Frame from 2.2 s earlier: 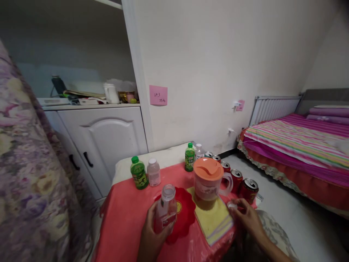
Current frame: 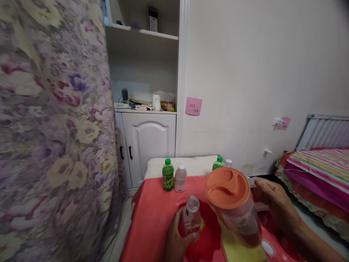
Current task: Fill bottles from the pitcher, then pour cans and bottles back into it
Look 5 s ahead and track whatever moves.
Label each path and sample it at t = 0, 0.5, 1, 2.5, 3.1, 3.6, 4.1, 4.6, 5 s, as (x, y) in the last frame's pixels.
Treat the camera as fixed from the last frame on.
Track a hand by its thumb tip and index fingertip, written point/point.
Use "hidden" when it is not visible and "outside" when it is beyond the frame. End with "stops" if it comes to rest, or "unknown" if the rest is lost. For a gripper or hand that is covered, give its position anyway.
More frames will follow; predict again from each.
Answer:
clear pitcher with orange lid: (236, 206) (235, 200) (233, 197) (236, 190) stops
right hand: (254, 180)/(261, 196) (238, 173)/(252, 184) (231, 171)/(246, 180) (229, 167)/(246, 175) (230, 167)/(247, 173) (230, 166)/(244, 174) stops

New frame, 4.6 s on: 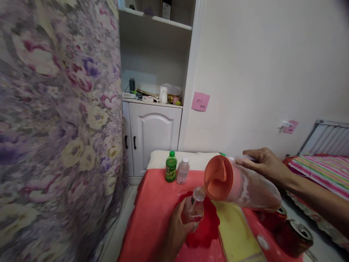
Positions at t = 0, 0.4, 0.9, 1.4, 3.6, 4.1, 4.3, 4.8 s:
clear pitcher with orange lid: (241, 184) (241, 184) (241, 185) (241, 185) (235, 194) (238, 196) (239, 197) (241, 198)
left hand: (194, 226)/(189, 198) (194, 226)/(190, 198) (194, 226)/(191, 198) (194, 226)/(190, 199) (193, 219)/(185, 196) (194, 220)/(187, 197) (196, 221)/(188, 199) (200, 217)/(191, 198)
right hand: (236, 161)/(250, 170) (236, 161)/(250, 169) (235, 161)/(252, 168) (235, 162)/(250, 169) (260, 174)/(265, 191) unknown

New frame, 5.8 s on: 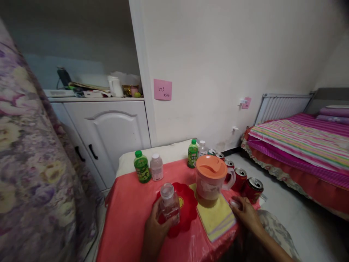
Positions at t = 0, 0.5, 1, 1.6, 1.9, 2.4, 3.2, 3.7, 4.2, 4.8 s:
white bottle cap: (236, 205) (238, 212) (209, 225) (186, 210) (186, 208) (185, 201) (172, 189) (166, 195) stops
left hand: (175, 215)/(165, 198) (175, 217)/(166, 198) (174, 217)/(165, 197) (174, 219)/(165, 197) (173, 218)/(164, 197) (175, 220)/(165, 198) (175, 222)/(167, 198) stops
right hand: (232, 204)/(231, 199) (234, 214)/(234, 205) (208, 233)/(205, 222) (189, 218)/(182, 206) (186, 217)/(182, 202) (185, 208)/(184, 192) (178, 194)/(166, 182) (175, 194)/(160, 193) (175, 193)/(161, 200) (173, 194)/(163, 200)

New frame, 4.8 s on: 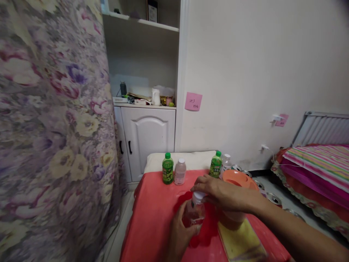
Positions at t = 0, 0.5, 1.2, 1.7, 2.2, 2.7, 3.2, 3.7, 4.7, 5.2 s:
white bottle cap: (198, 196) (199, 196) (197, 193) (198, 193) (197, 192) (198, 193) (197, 187) (199, 194) stops
right hand: (203, 196)/(193, 199) (206, 197)/(195, 202) (196, 196)/(191, 187) (204, 195)/(194, 197) (203, 198)/(193, 193) (204, 198)/(194, 199) (203, 190)/(189, 191) (205, 196)/(196, 201) (198, 200)/(199, 197) (208, 198)/(193, 197)

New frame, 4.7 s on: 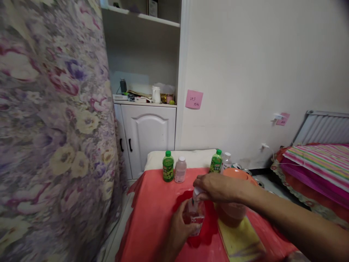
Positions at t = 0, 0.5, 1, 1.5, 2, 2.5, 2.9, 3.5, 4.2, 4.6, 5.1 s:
clear bottle with red and white label: (195, 213) (195, 213) (196, 212) (194, 212) (195, 211) (194, 208) (194, 210) (194, 209) (198, 205) (205, 170) (205, 165)
white bottle cap: (197, 191) (199, 194) (200, 192) (198, 191) (199, 189) (199, 187) (199, 187) (199, 188) (204, 184) (213, 150) (207, 150)
left hand: (196, 227)/(193, 201) (196, 228)/(192, 200) (196, 227)/(193, 200) (195, 228)/(192, 200) (195, 226)/(191, 199) (194, 224)/(190, 199) (194, 223)/(189, 198) (194, 221)/(188, 198) (195, 219)/(186, 193) (188, 210)/(180, 195) (189, 214)/(185, 201)
right hand: (198, 198)/(199, 195) (209, 196)/(193, 195) (204, 200)/(193, 186) (203, 200)/(193, 189) (204, 196)/(194, 189) (199, 200)/(192, 185) (197, 196)/(194, 189) (195, 196)/(193, 189) (200, 191)/(198, 187) (209, 156)/(206, 150) (204, 153)/(205, 151)

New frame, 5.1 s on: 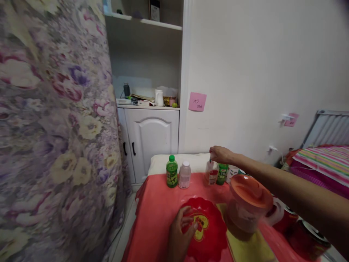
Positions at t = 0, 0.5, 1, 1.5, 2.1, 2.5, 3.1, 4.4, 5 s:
pale pink bottle with white cap: (185, 175) (185, 175) (185, 175) (185, 175) (185, 175) (183, 177) (186, 179) (209, 224) (210, 224)
left hand: (195, 225)/(190, 209) (193, 225)/(190, 211) (194, 225)/(190, 211) (195, 225)/(191, 211) (196, 225)/(192, 212) (193, 224)/(190, 210) (188, 219)/(183, 205) (194, 231)/(195, 211) (194, 236)/(196, 210)
right hand: (209, 158)/(210, 155) (209, 161)/(210, 158) (210, 160)/(211, 157) (211, 161)/(211, 156) (208, 159)/(204, 152) (185, 171)/(182, 163) (196, 172)/(191, 167) (227, 226)/(231, 227) (232, 234)/(223, 214)

